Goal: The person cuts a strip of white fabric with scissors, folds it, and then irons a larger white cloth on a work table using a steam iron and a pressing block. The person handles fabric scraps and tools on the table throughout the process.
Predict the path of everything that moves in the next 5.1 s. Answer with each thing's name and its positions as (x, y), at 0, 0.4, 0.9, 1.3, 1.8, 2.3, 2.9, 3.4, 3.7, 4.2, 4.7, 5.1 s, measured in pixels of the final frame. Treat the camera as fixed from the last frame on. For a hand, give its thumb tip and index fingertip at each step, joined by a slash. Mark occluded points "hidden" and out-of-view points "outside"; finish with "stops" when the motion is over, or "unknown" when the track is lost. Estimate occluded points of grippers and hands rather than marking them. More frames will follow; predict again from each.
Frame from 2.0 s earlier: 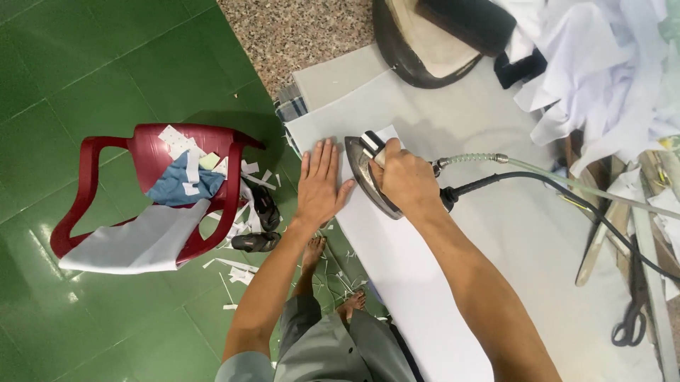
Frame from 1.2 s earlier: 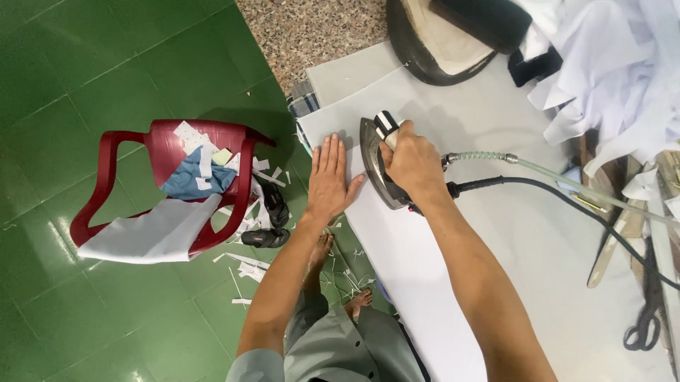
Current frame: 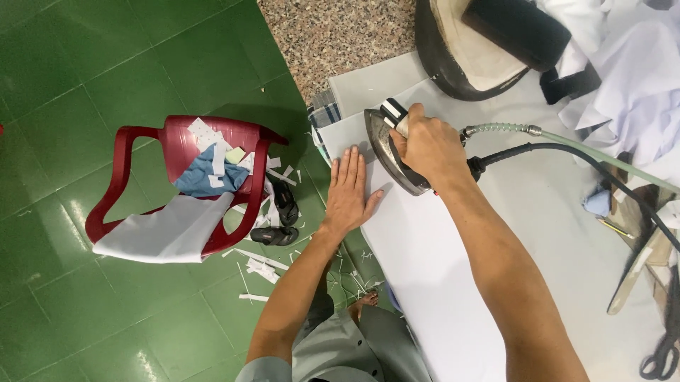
steam iron: (404, 152) (419, 168) (479, 259) (488, 265) (495, 262) (504, 265) (489, 283) outside outside outside outside outside
black pressing block: (516, 30) (516, 30) (516, 30) (516, 30) (532, 28) (501, 39) (419, 208) (411, 218) stops
left hand: (384, 191)/(364, 155) (390, 191)/(372, 154) (438, 205)/(439, 167) (437, 204)/(440, 167) (529, 70)/(536, 18) (489, 69)/(505, 26) (423, 231)/(425, 207) outside outside outside outside (464, 330)/(469, 321)
right hand: (392, 134)/(415, 124) (414, 142)/(436, 139) (480, 241)/(494, 246) (484, 248)/(499, 251) (487, 242)/(497, 243) (494, 245)/(505, 243) (485, 260)/(496, 266) outside/(535, 380) outside outside outside outside

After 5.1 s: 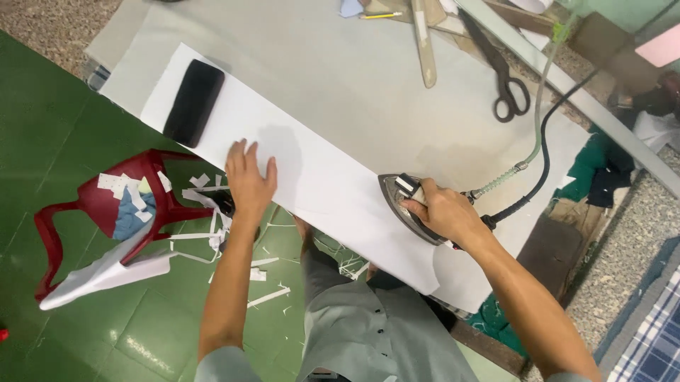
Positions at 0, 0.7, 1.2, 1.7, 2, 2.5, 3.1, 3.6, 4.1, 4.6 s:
steam iron: (420, 208) (298, 86) (299, 89) (267, 80) (169, 93) (118, 77) (115, 80) (131, 108) (116, 93) (121, 95)
black pressing block: (193, 103) (183, 91) (183, 94) (127, 74) (102, 61) (108, 136) (233, 147) (269, 146) (272, 146) (279, 147)
left hand: (270, 158)/(256, 145) (211, 99)/(188, 70) (204, 98)/(189, 73) (141, 80)/(120, 57) (115, 72)/(90, 46) (109, 149)/(92, 123) (236, 165)/(233, 145) (271, 161)/(269, 149) (273, 151)/(271, 146) (283, 152)/(283, 153)
right hand: (403, 203)/(422, 189) (277, 62)/(310, 69) (284, 66)/(311, 69) (244, 74)/(268, 57) (148, 95)/(164, 74) (99, 82)/(115, 69) (90, 75)/(109, 61) (115, 106)/(133, 94) (102, 92)/(115, 79) (108, 91)/(121, 79)

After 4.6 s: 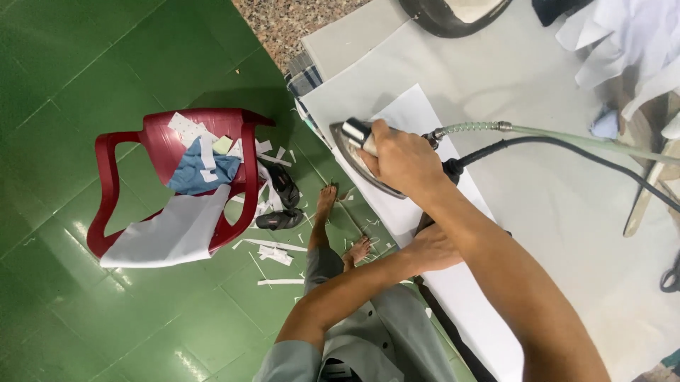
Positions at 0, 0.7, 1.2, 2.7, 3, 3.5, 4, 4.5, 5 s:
steam iron: (377, 159) (408, 118) (407, 100) (406, 84) (467, 199) (544, 354) outside outside outside
black pressing block: (459, 233) (427, 194) (430, 190) (390, 174) (411, 179) (506, 282) (575, 360) (635, 339) (635, 339)
left hand: (467, 245)/(465, 245) (437, 212)/(457, 195) (435, 209)/(457, 191) (386, 193)/(401, 171) (404, 195)/(421, 178) (487, 293)/(514, 295) (555, 368)/(583, 371) (579, 358)/(604, 345) (435, 218)/(436, 189)
right hand: (365, 149)/(383, 139) (380, 115)/(401, 97) (375, 86)/(400, 72) (397, 58)/(419, 50) (478, 178)/(490, 191) (594, 364)/(590, 375) outside outside (515, 378)/(542, 368)

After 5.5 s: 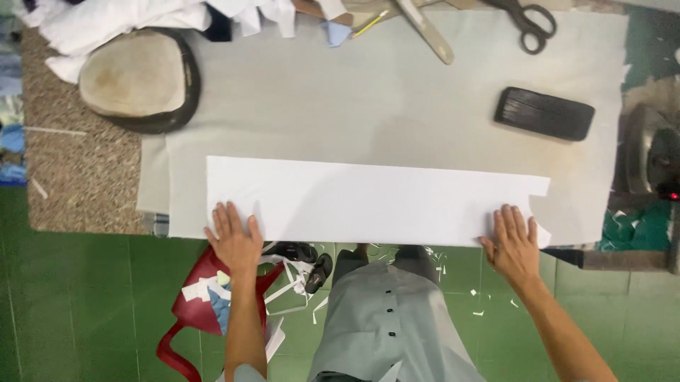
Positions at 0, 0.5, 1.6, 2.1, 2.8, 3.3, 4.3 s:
steam iron: (652, 155) (652, 155) outside (466, 194) (470, 222) (478, 199) (483, 200)
black pressing block: (545, 114) (545, 114) (484, 167) (302, 193) (359, 250) hidden hidden
long white fabric piece: (374, 204) (346, 206) (344, 191) stops
left hand: (251, 217)/(228, 202) (257, 220)/(229, 202) (484, 186)/(479, 158) (324, 203)/(305, 199) (573, 227)/(564, 224) (579, 190)/(545, 193) (589, 182)/(550, 180)
right hand: (481, 239)/(497, 210) (507, 239)/(523, 216) outside (458, 209)/(445, 181) (457, 245)/(461, 223) (465, 221)/(466, 195) (468, 218)/(474, 194)

